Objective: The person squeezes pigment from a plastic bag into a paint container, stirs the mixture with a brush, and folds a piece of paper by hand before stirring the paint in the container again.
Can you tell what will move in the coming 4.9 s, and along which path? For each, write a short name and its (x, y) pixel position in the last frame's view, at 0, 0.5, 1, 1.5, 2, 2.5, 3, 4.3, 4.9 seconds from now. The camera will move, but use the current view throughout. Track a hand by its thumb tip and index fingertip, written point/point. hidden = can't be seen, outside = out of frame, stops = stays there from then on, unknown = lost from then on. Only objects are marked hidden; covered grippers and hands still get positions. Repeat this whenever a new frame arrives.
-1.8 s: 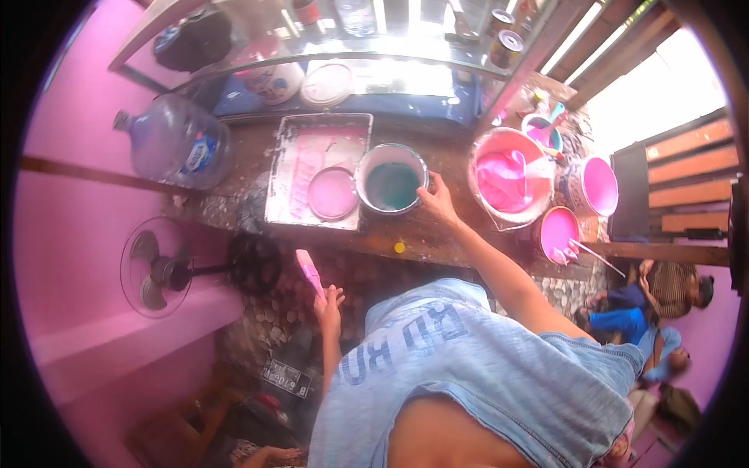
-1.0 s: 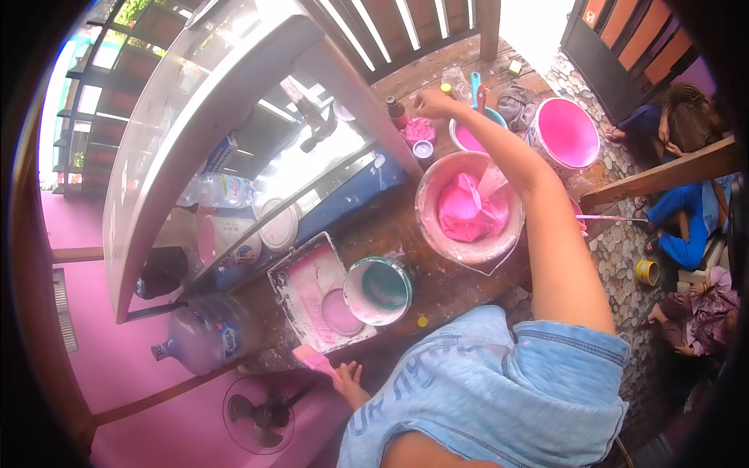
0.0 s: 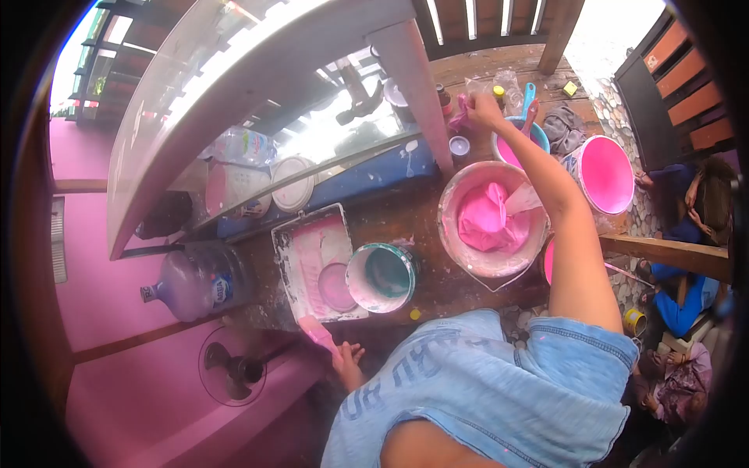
wide pink paintbrush: (320, 336) (352, 342) (351, 310) (365, 291) (317, 295) (348, 311) stops
plastic bag of pink pigment: (460, 115) (500, 124) (477, 362) (486, 388) (492, 388) (465, 386) (403, 371) (382, 297) (389, 292)
left hand: (344, 344)/(346, 346) (358, 360)/(360, 362) (345, 338)/(338, 333) (356, 317)/(350, 313) (324, 318)/(320, 318) (352, 328)/(347, 329) (384, 373)/(346, 335) (414, 306)/(412, 307) (409, 295)/(417, 296)
right hand: (465, 107)/(472, 105) (515, 109)/(513, 100) (511, 367)/(515, 354) (506, 400)/(515, 388) (512, 400)/(519, 388) (482, 396)/(489, 384) (412, 379)/(417, 373) (378, 321)/(383, 284) (389, 304)/(386, 283)

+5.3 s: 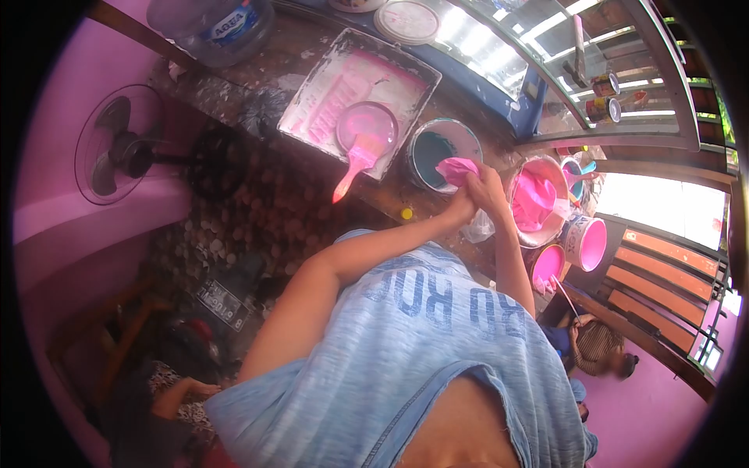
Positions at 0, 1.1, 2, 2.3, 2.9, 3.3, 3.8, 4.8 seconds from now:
plastic bag of pink pigment: (459, 172) (460, 166) (448, 159) (447, 157) (450, 158) (451, 161) (452, 167) (453, 168)
left hand: (482, 185)/(483, 188) (481, 174)/(482, 182) (472, 171)/(472, 184) (467, 172)/(467, 184) (468, 182)/(468, 186) (469, 181)/(467, 188) (465, 186)/(465, 194) (466, 194)/(465, 203)
right hand: (470, 174)/(462, 162) (453, 171)/(486, 175) (452, 163)/(452, 175) (450, 160)/(445, 164) (454, 165)/(451, 165) stops

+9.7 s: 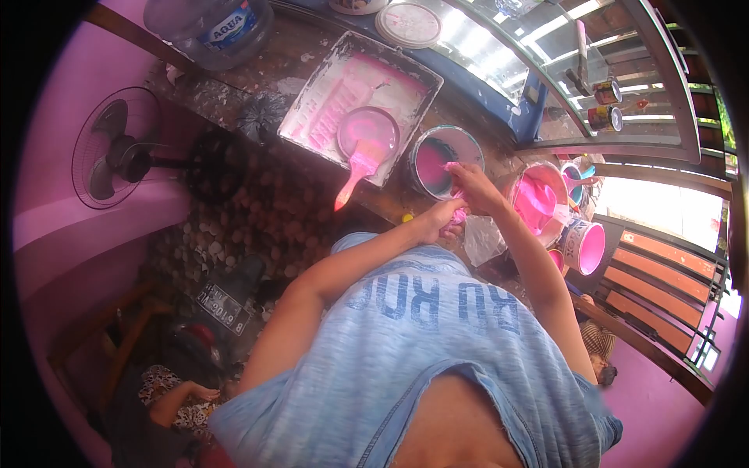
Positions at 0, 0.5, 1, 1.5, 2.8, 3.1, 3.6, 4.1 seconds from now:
plastic bag of pink pigment: (456, 186) (458, 188) (459, 193) (461, 199) (611, 152) (573, 139) (564, 155) (564, 155)
left hand: (466, 202)/(467, 213) (468, 204)/(468, 215) (470, 206)/(468, 217) (470, 209)/(469, 218) (429, 181)/(438, 175) (416, 190)/(422, 180) (412, 198)/(417, 223) (413, 197)/(416, 203)
right hand: (448, 164)/(447, 175) (452, 167)/(452, 179) (449, 171)/(449, 181) (457, 177)/(460, 178) (620, 152)/(616, 148) (579, 132)/(575, 131) (607, 176)/(597, 179) (580, 298)/(570, 306)

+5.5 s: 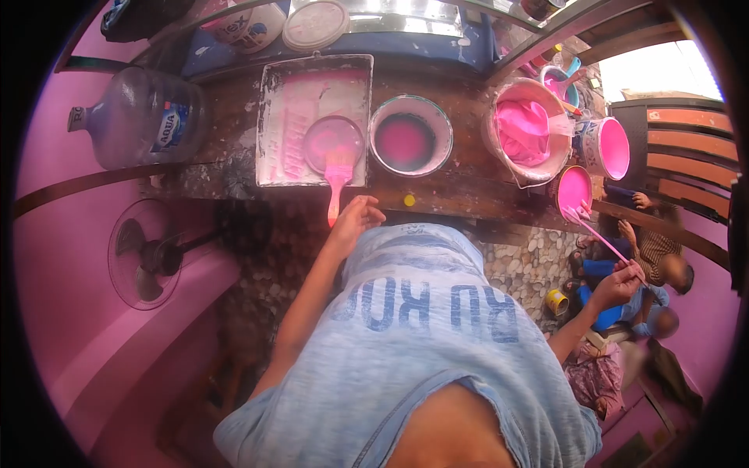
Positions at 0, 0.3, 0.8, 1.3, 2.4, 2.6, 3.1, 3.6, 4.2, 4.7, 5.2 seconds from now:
long thin stirring brush: (606, 243) (595, 194) (444, 142) (442, 149) (465, 147) (457, 160) (465, 144) (447, 162) (455, 159) (458, 185) (469, 181)
left hand: (365, 198)/(375, 205) (342, 223)/(343, 237) (335, 300)/(341, 272) (335, 295)/(344, 267) (328, 291)/(339, 268) (327, 292)/(337, 268) (327, 289)/(338, 266) (328, 289)/(338, 265) (363, 139)/(358, 134) (380, 142)/(372, 130) (381, 152)/(374, 138)
right hand: (637, 265)/(631, 260) (644, 245)/(638, 233) (440, 145)/(435, 138) (438, 150)/(433, 144) (462, 147)/(459, 144) (453, 161)/(450, 157) (461, 149)/(456, 142) (444, 164)/(438, 157) (451, 161)/(446, 153) (457, 186)/(451, 178) (465, 183)/(460, 174)

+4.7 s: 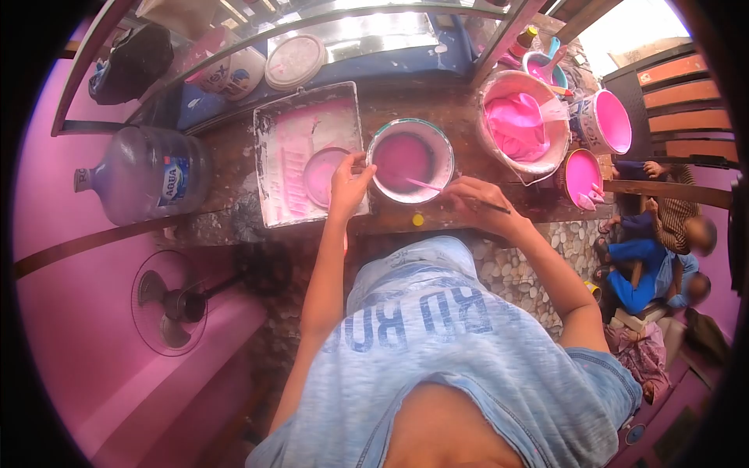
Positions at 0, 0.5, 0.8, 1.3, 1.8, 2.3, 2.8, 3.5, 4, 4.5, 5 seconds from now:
small white paint bucket with teal-stained rim: (410, 160) (410, 165) (410, 167) (414, 166) (415, 166) (415, 168) (419, 168) (423, 169) (414, 163) (421, 166) (422, 167)
long thin stirring brush: (456, 195) (467, 189) (471, 189) (457, 219) (454, 213) (463, 188) (464, 175) (472, 207) (458, 192) (458, 183) (449, 182)
left hand: (373, 167)/(365, 156) (376, 176)/(367, 164) (375, 177)/(367, 164) (378, 176)/(371, 163) (380, 174)/(372, 161) (380, 176)/(371, 165) (385, 176)/(374, 164) (388, 179)/(379, 164) (383, 176)/(374, 165) (388, 178)/(380, 166) (390, 177)/(382, 163)
right hand: (455, 197)/(447, 189) (463, 192)/(456, 183) (468, 195)/(460, 186) (453, 222)/(445, 214) (451, 212)/(444, 206) (455, 185)/(449, 178) (452, 172)/(449, 166) (465, 201)/(463, 199) (450, 190)/(449, 188) (456, 182)/(455, 179) (457, 176)/(456, 174)

